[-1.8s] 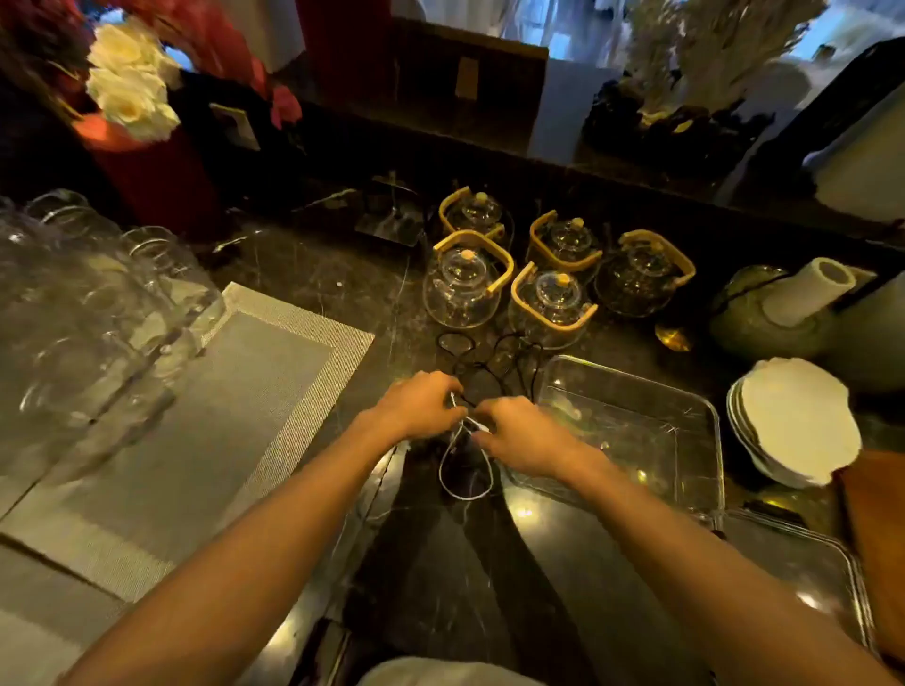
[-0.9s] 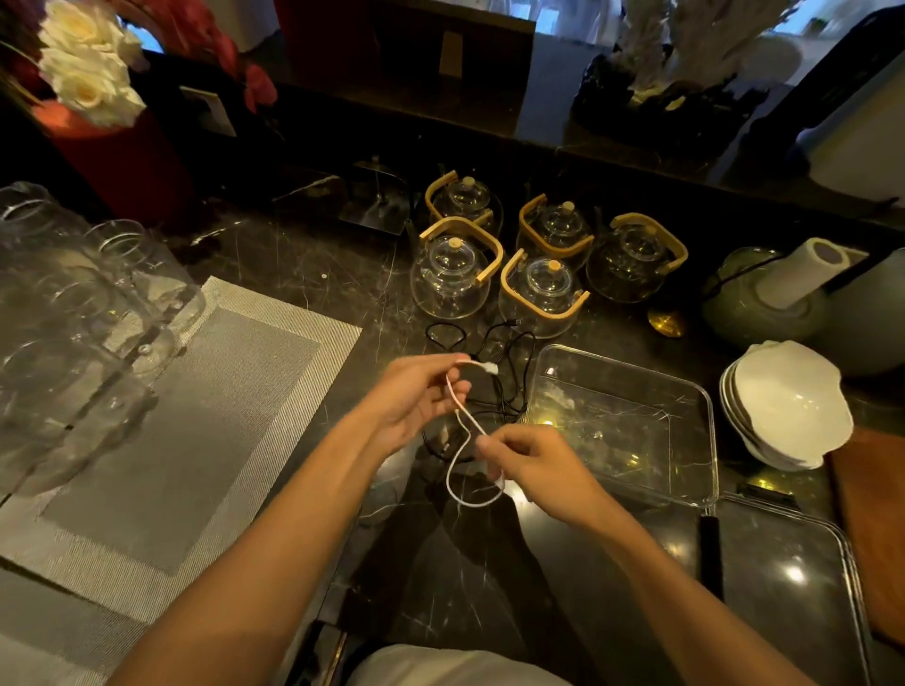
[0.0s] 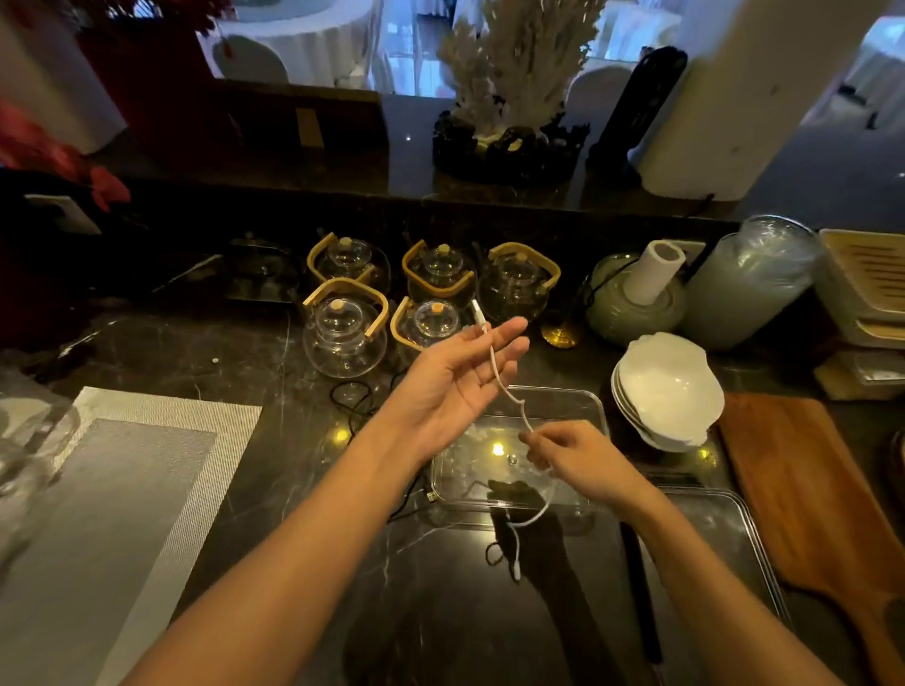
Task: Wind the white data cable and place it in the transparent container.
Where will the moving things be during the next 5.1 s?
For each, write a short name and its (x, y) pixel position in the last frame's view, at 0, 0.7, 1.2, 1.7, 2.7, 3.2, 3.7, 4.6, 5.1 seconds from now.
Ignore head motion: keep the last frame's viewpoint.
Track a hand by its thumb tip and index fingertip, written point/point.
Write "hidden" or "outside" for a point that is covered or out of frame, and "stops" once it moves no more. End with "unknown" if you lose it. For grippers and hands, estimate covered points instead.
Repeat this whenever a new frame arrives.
white data cable: (525, 419) (500, 446) (496, 449) (496, 442) (488, 413) (498, 426) (513, 447) (534, 434) (528, 443)
left hand: (497, 338)/(505, 326) (502, 370)/(525, 367) (483, 362)/(517, 371) (471, 389)/(486, 390) (489, 375)/(516, 396) (489, 377)/(512, 386) (520, 417)/(544, 438) (517, 398)/(503, 423) (516, 409)/(522, 442)
right hand: (527, 435)/(517, 448) (504, 452)/(510, 474) (501, 457)/(509, 479) (502, 457)/(499, 478) (488, 436)/(484, 463) (534, 474)/(525, 477) (536, 405)/(530, 408) (529, 445)/(514, 443) (523, 447)/(506, 441)

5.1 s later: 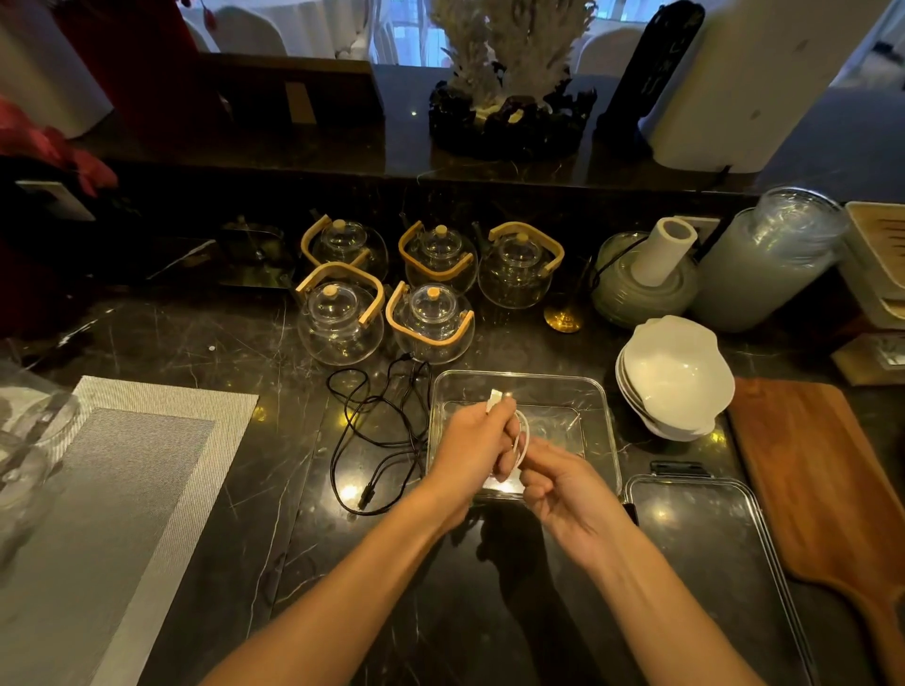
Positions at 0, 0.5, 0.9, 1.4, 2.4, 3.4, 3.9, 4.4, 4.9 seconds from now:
white data cable: (523, 436) (514, 437) (517, 445) (507, 444) (512, 435) (517, 449) (502, 418) (500, 425) (488, 421)
left hand: (511, 400)/(516, 436) (498, 402)/(497, 437) (507, 417)/(500, 435) (504, 426)/(492, 442) (503, 395)/(510, 421) (511, 426)/(508, 443) (505, 407)/(494, 410) (492, 418)/(487, 411) (462, 408)/(476, 399)
right hand: (518, 440)/(500, 434) (509, 443)/(492, 437) (515, 434)/(523, 423) (529, 424)/(526, 409) (522, 430)/(501, 423) (540, 420)/(540, 419) (516, 421)/(512, 413) (506, 435)/(507, 433) (494, 426)/(496, 425)

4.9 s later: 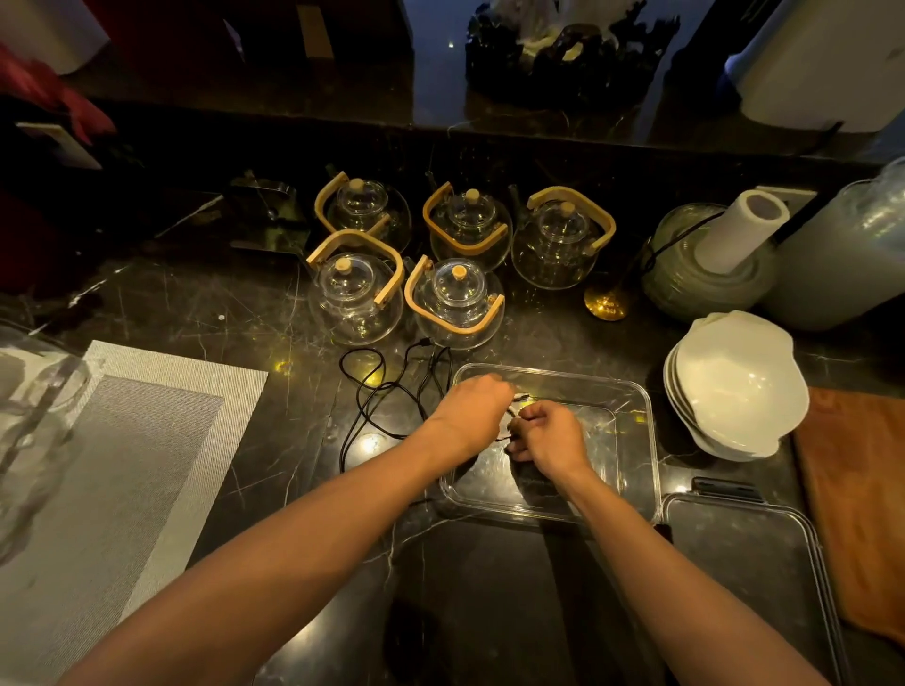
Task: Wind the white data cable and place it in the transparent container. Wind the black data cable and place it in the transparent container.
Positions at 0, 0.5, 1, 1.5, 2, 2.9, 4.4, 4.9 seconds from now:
white data cable: (512, 421) (488, 424) (485, 426) stops
black data cable: (375, 417) (375, 417) (409, 416) (424, 434) (408, 373) (370, 421) (486, 459) (482, 450)
left hand: (484, 405)/(501, 395) (440, 390)/(429, 361) (428, 489)/(436, 473) (380, 427)/(397, 425) (394, 467)/(403, 422) (208, 295)/(207, 326) (503, 397)/(537, 401) (473, 377)/(533, 392)
right hand: (519, 423)/(520, 422) (495, 405)/(505, 399) (440, 404)/(436, 390) (418, 395)/(418, 414) (418, 326)/(397, 340) (397, 512)/(420, 533) (461, 496)/(468, 492) (467, 498)/(465, 523)

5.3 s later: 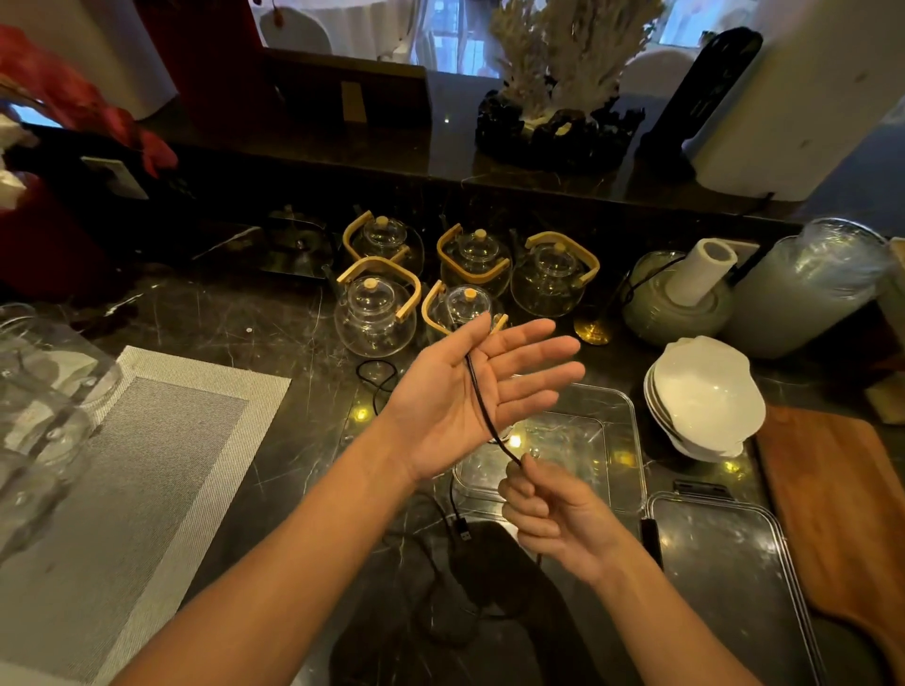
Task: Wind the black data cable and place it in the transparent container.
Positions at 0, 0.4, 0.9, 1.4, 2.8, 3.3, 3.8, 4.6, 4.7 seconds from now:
black data cable: (506, 451) (494, 484) (531, 510) (536, 489) (499, 442) (513, 460) (513, 415) (528, 434) (516, 440)
left hand: (490, 315)/(561, 332) (512, 366)/(536, 421) (509, 401)/(524, 426) (518, 384)/(564, 431) (496, 348)/(536, 352) (540, 415)/(568, 447) (511, 373)/(541, 388) (542, 410)/(555, 438) (535, 405)/(557, 437)
right hand: (511, 461)/(526, 495) (537, 430)/(549, 448) (551, 421)/(545, 434) (533, 397)/(540, 418) (490, 466)/(514, 519) (548, 396)/(563, 426) (521, 435)/(514, 456) (547, 402)/(555, 435) (547, 402)/(550, 427)

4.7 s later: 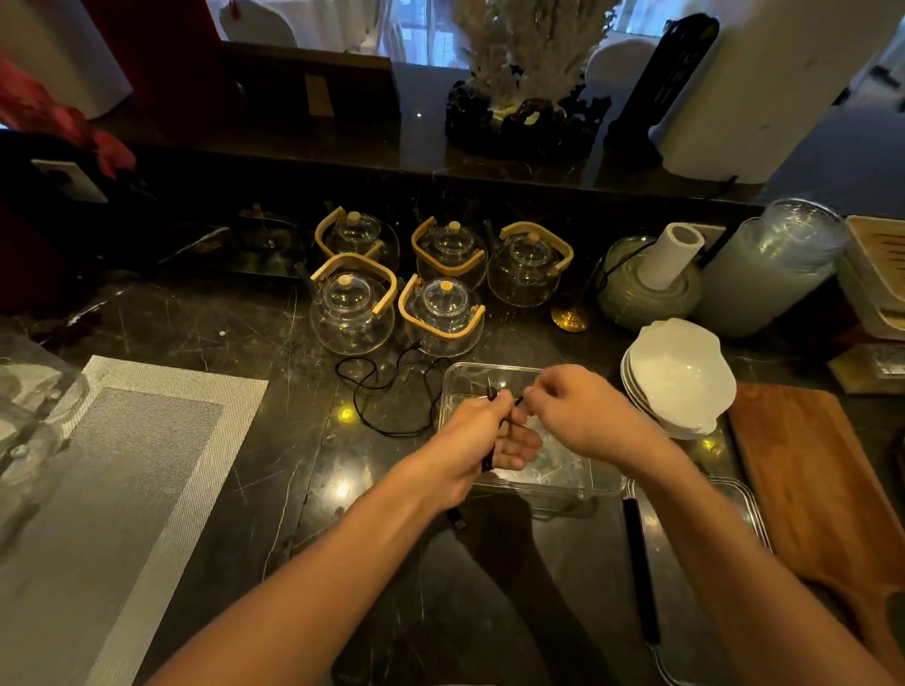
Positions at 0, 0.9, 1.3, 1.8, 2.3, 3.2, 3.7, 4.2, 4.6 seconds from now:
black data cable: (496, 429) (495, 412) (526, 410) (534, 418) (515, 427) (508, 430) (506, 430) (520, 441) (514, 439)
left hand: (513, 393)/(535, 423) (496, 366)/(533, 383) (497, 354)/(495, 378) (511, 370)/(494, 400) (509, 376)/(506, 408) (502, 397)/(507, 423) (489, 399)/(497, 421) (524, 397)/(517, 431) (512, 396)/(507, 420)
right hand: (525, 389)/(529, 414) (499, 424)/(490, 423) (512, 471)/(505, 481) (547, 428)/(534, 422) (520, 444)/(506, 445) (506, 433)/(520, 413) (557, 404)/(548, 393) (527, 443)/(516, 440) (522, 449)/(496, 446)

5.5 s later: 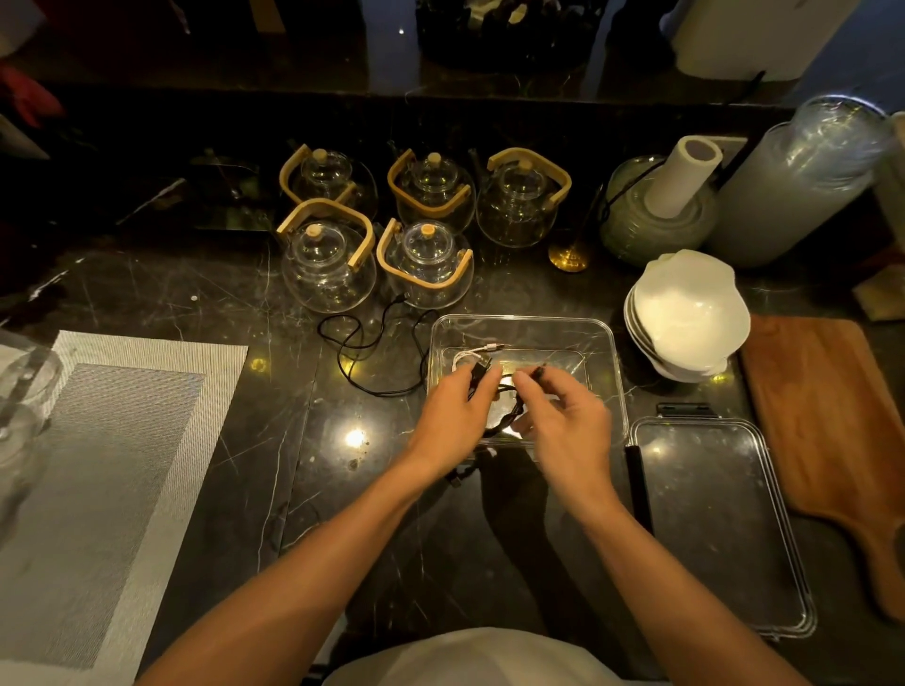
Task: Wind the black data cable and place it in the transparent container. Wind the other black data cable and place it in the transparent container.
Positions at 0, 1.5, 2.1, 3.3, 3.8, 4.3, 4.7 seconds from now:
black data cable: (503, 400) (540, 371) (532, 368) (522, 375) (522, 375) hidden hidden
thin black data cable: (372, 349) (372, 349) (372, 349) (385, 374) (372, 398) (356, 394) (345, 420)
left hand: (500, 365)/(503, 385) (521, 351)/(518, 352) (530, 352)/(528, 344) (377, 420)/(369, 415) (355, 432)/(351, 414) (429, 422)/(440, 438) (417, 375)/(433, 379)
right hand: (525, 375)/(515, 373) (556, 366)/(556, 371) (555, 353)/(561, 345) (444, 501)/(423, 471) (425, 474)/(421, 473) (450, 378)/(444, 368) (468, 365)/(473, 350)

